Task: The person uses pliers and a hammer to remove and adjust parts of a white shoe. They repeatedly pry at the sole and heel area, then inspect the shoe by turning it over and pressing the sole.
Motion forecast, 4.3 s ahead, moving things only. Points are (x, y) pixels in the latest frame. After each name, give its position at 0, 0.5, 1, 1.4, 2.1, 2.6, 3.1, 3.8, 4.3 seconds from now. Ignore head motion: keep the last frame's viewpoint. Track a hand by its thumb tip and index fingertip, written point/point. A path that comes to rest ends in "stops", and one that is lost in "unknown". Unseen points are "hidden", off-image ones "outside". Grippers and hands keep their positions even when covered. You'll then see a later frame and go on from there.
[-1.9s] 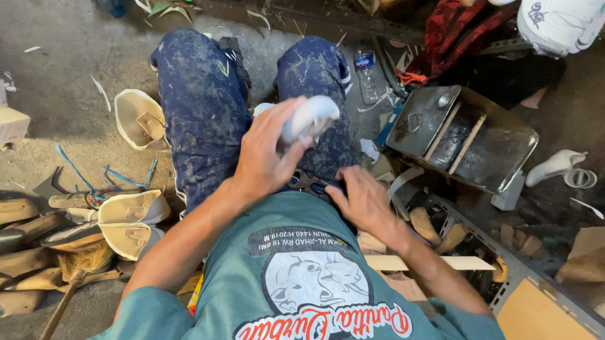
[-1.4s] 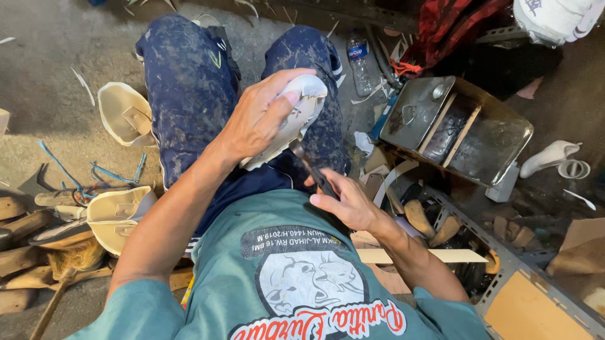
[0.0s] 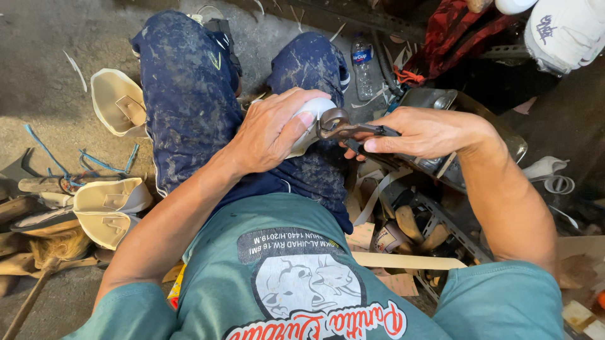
white shoe on a last: (302, 125) (306, 124) (305, 124) (303, 122) (299, 118) (264, 118) (263, 120) (261, 119) (287, 131)
dark metal pincer pliers: (352, 132) (353, 139) (351, 132) (351, 133) (357, 138) (320, 167) (326, 164) (326, 161) (343, 160)
left hand: (310, 115)/(331, 94) (306, 110)/(330, 95) (308, 112)/(331, 95) (306, 109)/(330, 94) (302, 116)/(309, 77) (246, 78)/(237, 73) (227, 90)/(240, 57) (236, 77)/(225, 74) (288, 129)/(282, 87)
right hand: (366, 148)/(346, 152) (371, 150)/(354, 153) (359, 148)/(371, 155) (363, 148)/(345, 149) (369, 148)/(362, 158) (318, 176)/(301, 166) (323, 171)/(307, 159) (323, 168)/(307, 159) (341, 177)/(345, 153)

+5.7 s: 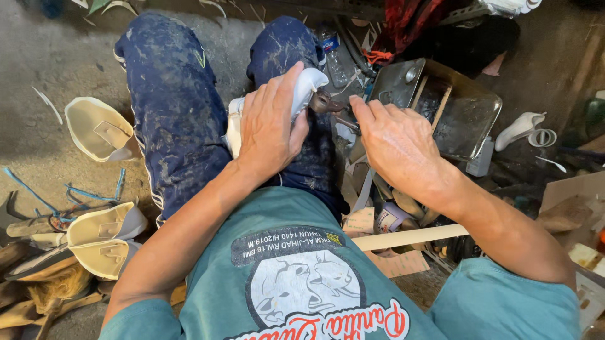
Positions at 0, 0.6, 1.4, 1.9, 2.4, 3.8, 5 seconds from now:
dark metal pincer pliers: (340, 110) (344, 114) (318, 118) (321, 100) (330, 105) (324, 96) (335, 126)
left hand: (300, 116)/(300, 67) (305, 114)/(304, 67) (284, 114)/(290, 59) (286, 114)/(294, 64) (288, 113)/(294, 62) (288, 114)/(300, 68) (294, 123)/(303, 82)
right hand: (370, 127)/(355, 98) (364, 133)/(358, 113) (326, 136)/(307, 136) (336, 111)/(315, 119) (347, 116)/(321, 121) (348, 100)/(356, 108) (349, 142)/(333, 127)

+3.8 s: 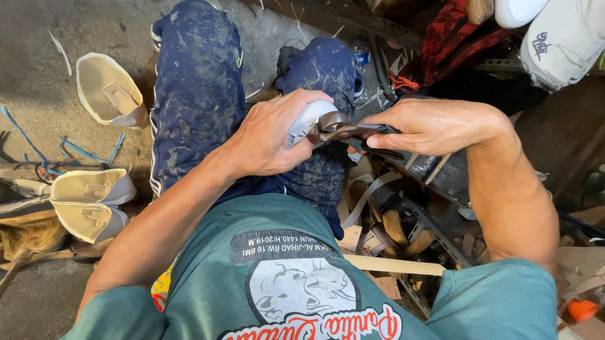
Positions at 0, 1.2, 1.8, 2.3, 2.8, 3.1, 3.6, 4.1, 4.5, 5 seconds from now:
white shoe on a last: (302, 124) (302, 132) (294, 144) (287, 134) (295, 131) (299, 132) (293, 131) (290, 141) (288, 133) (298, 127)
dark metal pincer pliers: (348, 131) (350, 161) (374, 163) (316, 225) (353, 157) (356, 154) (352, 159) (362, 169) (355, 204) (360, 209)
left hand: (307, 142)/(332, 100) (311, 151)/(331, 114) (327, 153)/(345, 120) (317, 140)/(334, 108) (307, 146)/(330, 105) (313, 152)/(336, 109) (311, 152)/(327, 100) (322, 158)/(345, 142) (314, 140)/(332, 114) (315, 140)/(324, 101)
right hand: (371, 144)/(377, 152) (360, 181)/(347, 160) (401, 181)/(386, 166) (354, 234)/(346, 224) (363, 172)/(351, 165) (366, 170)/(353, 168) (358, 171)/(355, 167) (387, 187)/(380, 167) (378, 224)/(367, 206) (354, 212)/(336, 216)

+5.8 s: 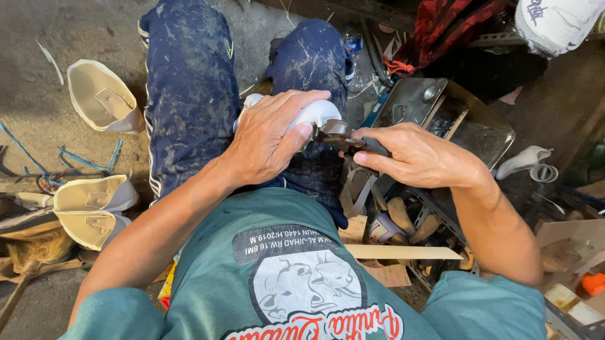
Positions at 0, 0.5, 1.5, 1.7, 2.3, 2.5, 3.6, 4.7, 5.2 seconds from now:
white shoe on a last: (295, 116) (288, 119) (298, 123) (296, 124) (292, 128) (284, 128) (292, 123) (294, 130) (296, 123)
dark metal pincer pliers: (350, 142) (354, 146) (341, 164) (347, 156) (360, 156) (357, 164) (350, 157) (342, 171) (317, 196)
left hand: (305, 126)/(326, 95) (312, 132)/(333, 99) (308, 131)/(327, 99) (308, 134)/(329, 102) (322, 137)/(336, 109) (325, 139)/(333, 118) (319, 132)/(335, 110) (322, 141)/(336, 120) (322, 126)/(331, 107)
right hand: (356, 153)/(358, 160) (365, 163)/(368, 165) (346, 181)/(335, 172) (357, 176)/(348, 155) (395, 174)/(387, 150) (387, 190)/(376, 158) (350, 171)/(357, 166) (344, 180)/(344, 182) (352, 157)/(346, 130)

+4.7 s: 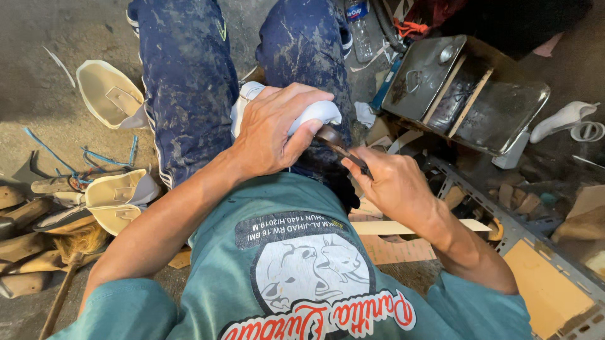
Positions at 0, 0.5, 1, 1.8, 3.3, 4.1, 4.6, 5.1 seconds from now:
white shoe on a last: (285, 112) (288, 105) (270, 104) (276, 105) (274, 102) (273, 95) (262, 84) (260, 89)
dark metal pincer pliers: (344, 152) (320, 178) stops
cobbler's hammer with wooden handle: hidden hidden hidden (389, 67) (381, 43) (383, 64) (386, 76) (326, 70)
left hand: (316, 122)/(331, 97) (316, 105)/(325, 84) (317, 102)/(298, 48) (317, 103)/(297, 38) (317, 99)/(295, 33) (315, 91)/(295, 23) (261, 33)/outside (266, 41)/outside
right hand: (348, 161)/(349, 163) (351, 136)/(344, 107) unknown

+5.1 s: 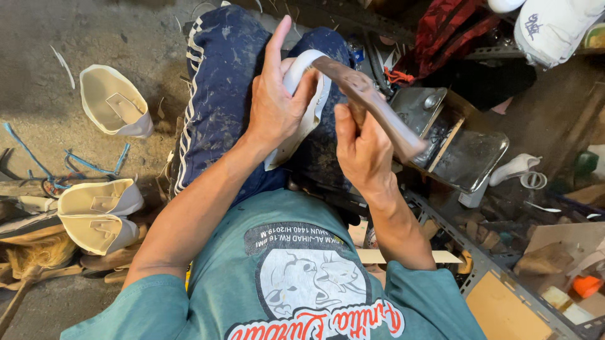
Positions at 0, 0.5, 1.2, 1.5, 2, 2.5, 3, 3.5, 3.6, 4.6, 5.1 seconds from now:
white shoe on a last: (300, 106) (296, 107) (284, 110) (285, 108) (285, 112) (285, 116) (291, 124) (291, 125) (290, 126) (292, 121) (292, 120)
cobbler's hammer with wooden handle: (364, 96) (366, 93) (394, 105) (489, 144) (391, 89) (387, 105) (421, 128) (402, 137) (409, 137) (385, 137) (431, 114)
left hand: (314, 67)/(284, 16) (311, 67)/(280, 14) (326, 123)/(312, 61) (330, 114)/(309, 58) (329, 119)/(311, 67) (328, 119)/(312, 67) (356, 135)/(342, 102) (354, 131)/(339, 108) (356, 129)/(338, 108) (350, 125)/(335, 108) (353, 122)/(335, 108)
right hand: (339, 112)/(354, 87) (336, 106)/(340, 90) (381, 117)/(379, 112) (430, 135)/(432, 113) (374, 101)/(375, 99) (371, 107)/(375, 111) (404, 137)/(396, 132) (386, 143)/(390, 134) (395, 140)/(400, 133) (396, 130)/(399, 120) (406, 111)/(411, 105)

